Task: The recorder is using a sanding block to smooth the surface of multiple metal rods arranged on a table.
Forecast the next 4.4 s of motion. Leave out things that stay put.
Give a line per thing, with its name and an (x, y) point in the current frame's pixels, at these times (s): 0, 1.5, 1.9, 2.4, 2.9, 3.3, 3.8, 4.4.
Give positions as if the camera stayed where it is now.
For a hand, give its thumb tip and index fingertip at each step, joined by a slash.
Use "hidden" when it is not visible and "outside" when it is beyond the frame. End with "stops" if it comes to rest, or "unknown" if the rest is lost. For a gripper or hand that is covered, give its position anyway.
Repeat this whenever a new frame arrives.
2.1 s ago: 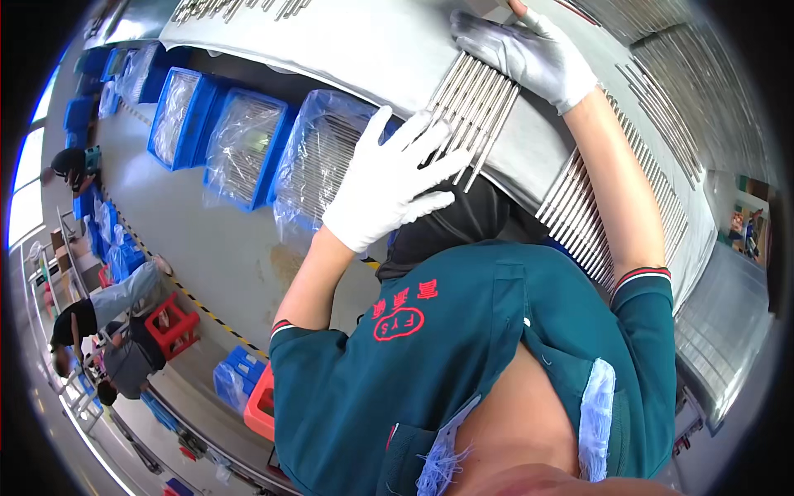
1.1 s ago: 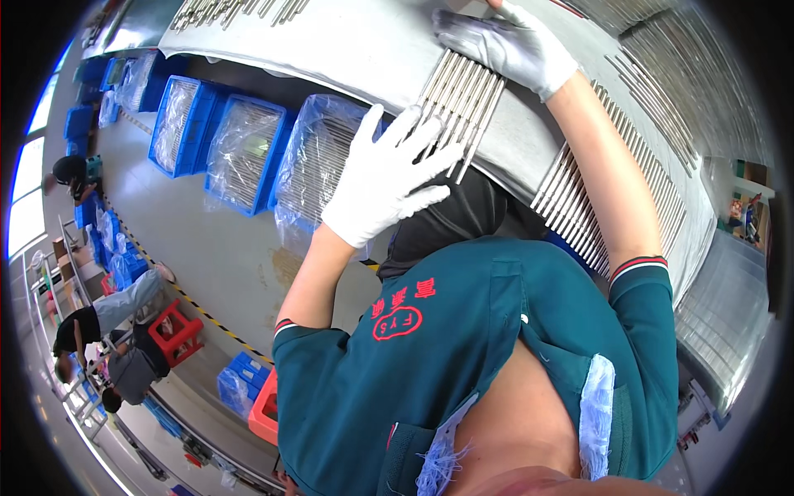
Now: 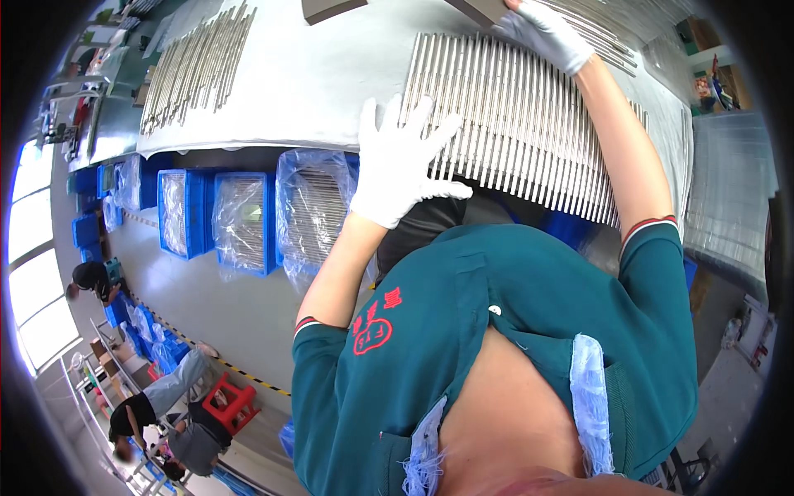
dark brown sanding block: (479, 10) outside outside outside (584, 21) (500, 4) (497, 14) outside
wide row of metal rods: (515, 122) (497, 70) (502, 65) (525, 82) (526, 127) (522, 123) (522, 120) (515, 118)
left hand: (465, 196)/(454, 118) (516, 130)/(512, 75) (517, 126)/(513, 73) (504, 113)/(505, 82) (471, 187)/(462, 115) (465, 195)/(451, 118) (510, 214)/(527, 149) (463, 200)/(450, 123)
right hand: outside outside outside outside (622, 39)/(577, 23) outside/(510, 2) (541, 17)/(507, 9) outside

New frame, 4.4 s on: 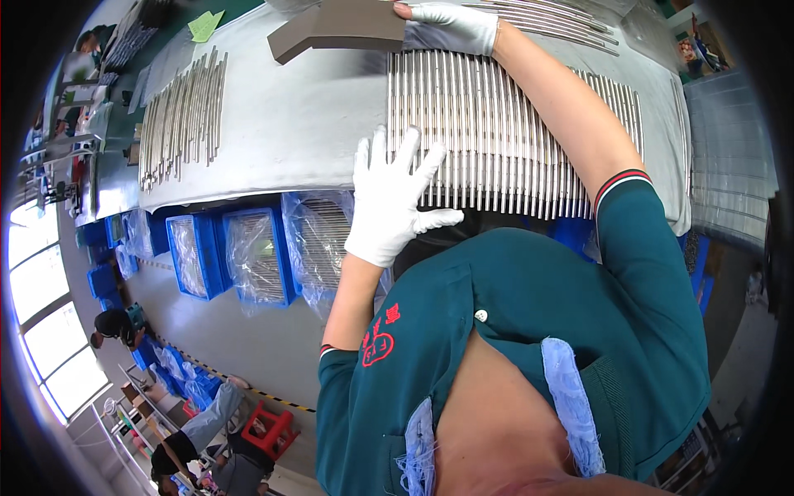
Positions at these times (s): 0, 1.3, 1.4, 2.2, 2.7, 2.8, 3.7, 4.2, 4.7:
dark brown sanding block: (357, 25) (516, 30) (518, 29) (591, 96) (580, 123) (593, 125) (564, 124) (595, 128) (655, 86)
wide row of metal rods: (499, 134) (521, 138) stops
left hand: (462, 218)/(438, 142) (536, 228)/(548, 174) (540, 226)/(553, 174) (552, 228)/(567, 186) (557, 232)/(564, 193) (560, 233)/(565, 195) (558, 234)/(569, 192) (560, 234)/(571, 191) (555, 246)/(572, 185)
right hand: (402, 3)/(375, 14) (565, 29)/(530, 13) (564, 29)/(530, 12) (607, 124)/(614, 84) (604, 143)/(588, 103) (613, 144)/(599, 104) (602, 148)/(590, 107) (624, 153)/(614, 114) (660, 107)/(680, 93)

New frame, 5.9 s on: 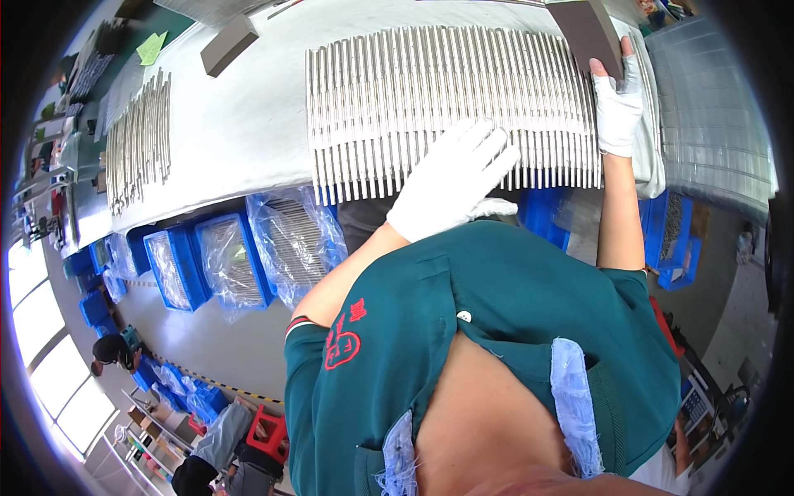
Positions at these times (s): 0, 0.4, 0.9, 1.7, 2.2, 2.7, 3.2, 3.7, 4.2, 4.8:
dark brown sanding block: (588, 36) (588, 33) (591, 35) (594, 36) (594, 37) (590, 36) (588, 36) (590, 40) (590, 42) (506, 86)
left hand: (508, 211)/(511, 148) (489, 204)/(495, 131) (428, 208)/(402, 122) (389, 209)/(355, 127) (396, 202)/(362, 122) (404, 197)/(365, 117) (444, 202)/(428, 117) (503, 172)/(520, 133) (514, 183)/(527, 146) (525, 199)/(531, 157)
right hand: (594, 60)/(622, 40) (592, 58)/(619, 35) (596, 59)/(623, 36) (599, 58)/(625, 37) (598, 58)/(625, 38) (595, 58)/(622, 36) (594, 59)/(621, 40) (593, 61)/(623, 40) (593, 61)/(622, 41) (542, 101)/(522, 60)

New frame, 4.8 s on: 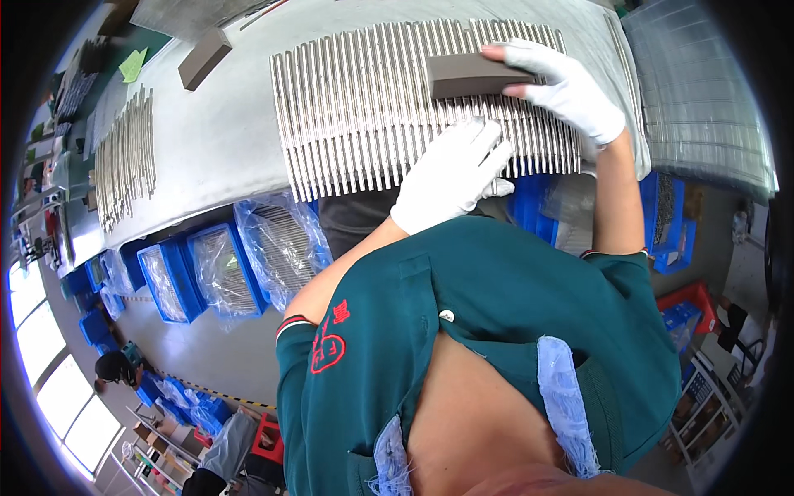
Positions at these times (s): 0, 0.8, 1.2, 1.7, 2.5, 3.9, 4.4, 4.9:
dark brown sanding block: (475, 76) (590, 18) (587, 24) (573, 28) (535, 62) (593, 29) (593, 28) (553, 20)
left hand: (504, 189)/(507, 145) (503, 190)/(507, 141) (503, 189)/(506, 135) (503, 173)/(517, 133) (518, 187)/(526, 147) (513, 186)/(519, 144) (513, 181)/(519, 144) (376, 135)/(361, 105)
right hand: (514, 88)/(490, 48) (594, 36)/(623, 20) (587, 39)/(619, 26) (576, 43)/(607, 22) (553, 77)/(533, 39) (591, 44)/(629, 32) (590, 43)/(626, 31) (564, 39)/(583, 15)

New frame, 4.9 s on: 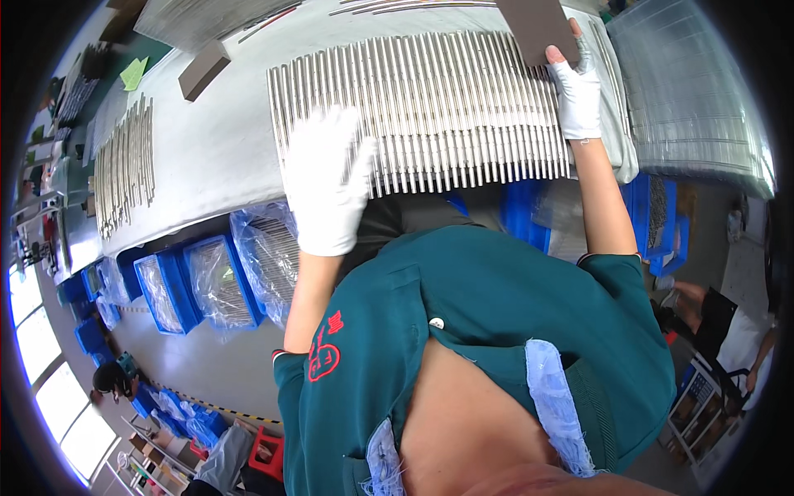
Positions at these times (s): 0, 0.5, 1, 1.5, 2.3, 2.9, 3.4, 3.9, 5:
dark brown sanding block: (537, 30) (588, 20) (568, 20) (565, 20) (561, 21) (562, 23) (558, 22) (560, 21) (557, 28)
left hand: (368, 145)/(354, 117) (201, 163)/(219, 136) (208, 139)/(230, 103) unknown
right hand: (548, 48)/(567, 23) (589, 41)/(615, 29) (568, 43)/(602, 28) unknown

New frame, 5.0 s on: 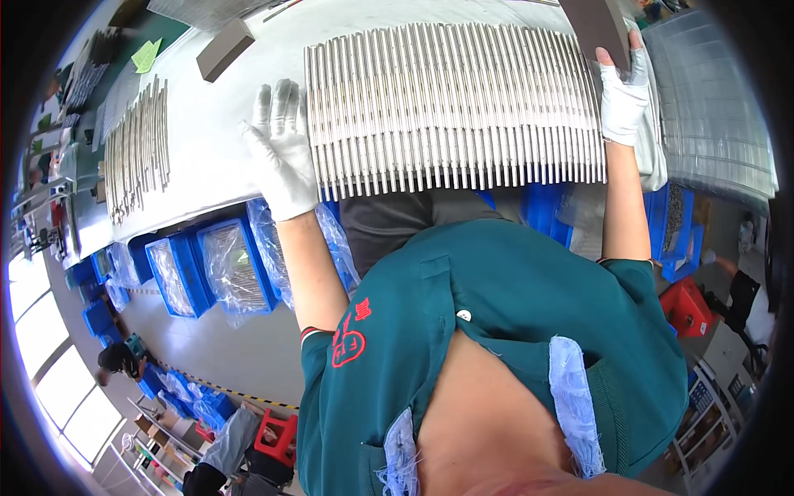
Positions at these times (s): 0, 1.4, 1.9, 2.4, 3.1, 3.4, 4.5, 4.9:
dark brown sanding block: (597, 31) (596, 26) (479, 88) (409, 89) (348, 91) (382, 89) (409, 77) (405, 84)
wide row of metal rods: (454, 107) (452, 106) (438, 98) stops
left hand: (239, 125)/(265, 87) (246, 123)/(267, 84) (249, 112)/(277, 78) (257, 103)/(290, 69) (276, 94)/(299, 58) (265, 108)/(291, 66) (349, 182)/(342, 139) (348, 176)/(349, 137)
right hand: (600, 49)/(630, 32) (599, 48)/(629, 31) (516, 109)/(486, 58) (444, 101)/(391, 72) (400, 96)/(344, 67) (423, 98)/(367, 66) (442, 94)/(416, 37) (445, 105)/(405, 52)

